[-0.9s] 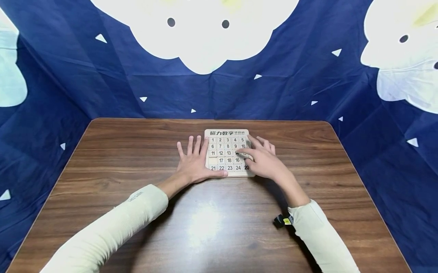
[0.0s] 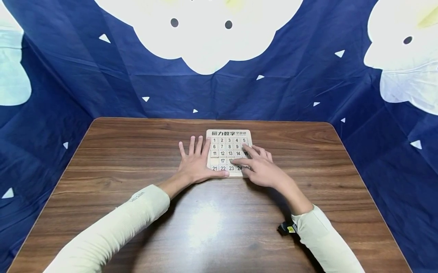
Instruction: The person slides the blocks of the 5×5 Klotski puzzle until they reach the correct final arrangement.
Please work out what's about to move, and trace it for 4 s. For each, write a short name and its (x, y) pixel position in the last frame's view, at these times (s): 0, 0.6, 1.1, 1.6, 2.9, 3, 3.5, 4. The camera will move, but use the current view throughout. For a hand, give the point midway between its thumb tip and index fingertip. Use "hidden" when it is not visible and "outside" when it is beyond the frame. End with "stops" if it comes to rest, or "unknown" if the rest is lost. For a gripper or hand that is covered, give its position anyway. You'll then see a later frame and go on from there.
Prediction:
right hand: (231, 166) (217, 166) (226, 164) (236, 163) (248, 169) (248, 168) (241, 169) (242, 171)

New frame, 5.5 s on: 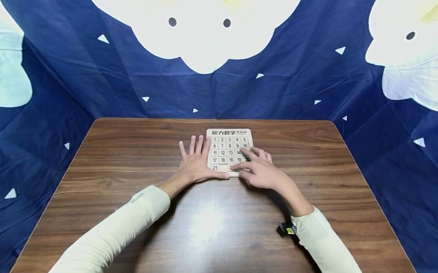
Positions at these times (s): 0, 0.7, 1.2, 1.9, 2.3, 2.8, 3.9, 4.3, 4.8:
wooden number tile 18: (223, 160) (223, 168) (223, 167) (223, 167) (230, 168) hidden hidden hidden hidden
wooden number tile 16: (231, 160) (231, 160) (223, 161) (223, 160) (223, 160) (223, 160) (223, 161) (215, 160) (215, 160)
wooden number tile 21: (215, 168) (215, 168) (215, 168) (215, 168) (215, 168) (216, 168) (224, 167) (224, 167) (223, 161)
right hand: (229, 171) (219, 173) (217, 167) (225, 165) (224, 173) (211, 172) (218, 166) stops

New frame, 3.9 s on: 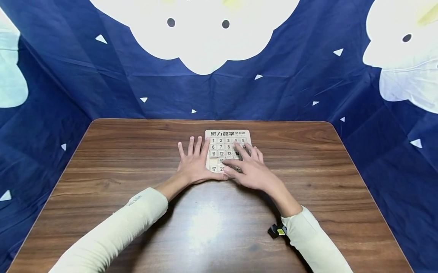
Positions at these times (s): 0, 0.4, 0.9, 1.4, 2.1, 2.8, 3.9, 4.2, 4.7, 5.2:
wooden number tile 17: (214, 169) (214, 169) (214, 169) (221, 170) hidden hidden (221, 161) (221, 161) (222, 162) (229, 162)
wooden number tile 16: (222, 162) (213, 161) (213, 161) (213, 161) (214, 169) stops
wooden number tile 21: (222, 168) (222, 168) (222, 162) (222, 161) (222, 161) (214, 162) stops
right hand: (216, 167) (211, 169) (213, 168) (216, 172) (208, 175) (211, 168) (221, 167) (225, 162) (219, 162) (225, 162)

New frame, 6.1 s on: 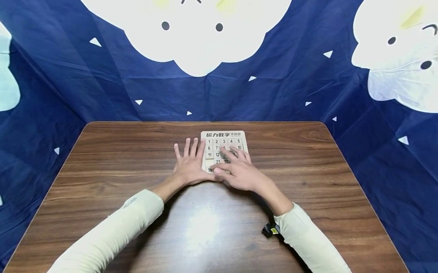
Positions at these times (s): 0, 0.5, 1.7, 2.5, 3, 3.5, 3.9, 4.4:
wooden number tile 21: (218, 162) (218, 162) (219, 169) (219, 170) (219, 170) (226, 169) hidden hidden
right hand: (208, 170) (205, 167) (212, 175) (216, 169) (217, 166) (219, 170) (209, 171) (205, 167)

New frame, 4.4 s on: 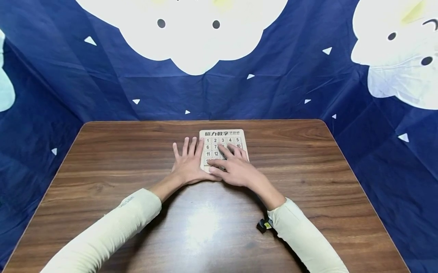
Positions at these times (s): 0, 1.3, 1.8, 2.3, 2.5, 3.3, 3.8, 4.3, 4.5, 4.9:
wooden number tile 21: hidden hidden (222, 169) (217, 169) (217, 169) (217, 169) (217, 169) (217, 169) (217, 169) (208, 169)
right hand: (203, 166) (212, 167) (217, 176) (218, 171) (216, 172) (202, 170) (204, 175) (206, 172) (209, 178) (208, 177)

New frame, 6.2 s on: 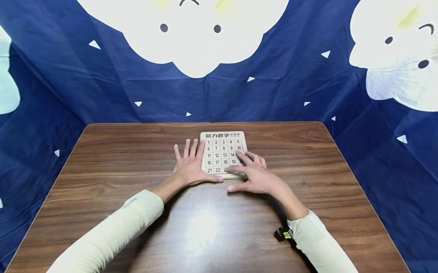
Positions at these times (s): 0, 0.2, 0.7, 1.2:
right hand: (221, 180) (223, 178) (235, 178) (228, 178)

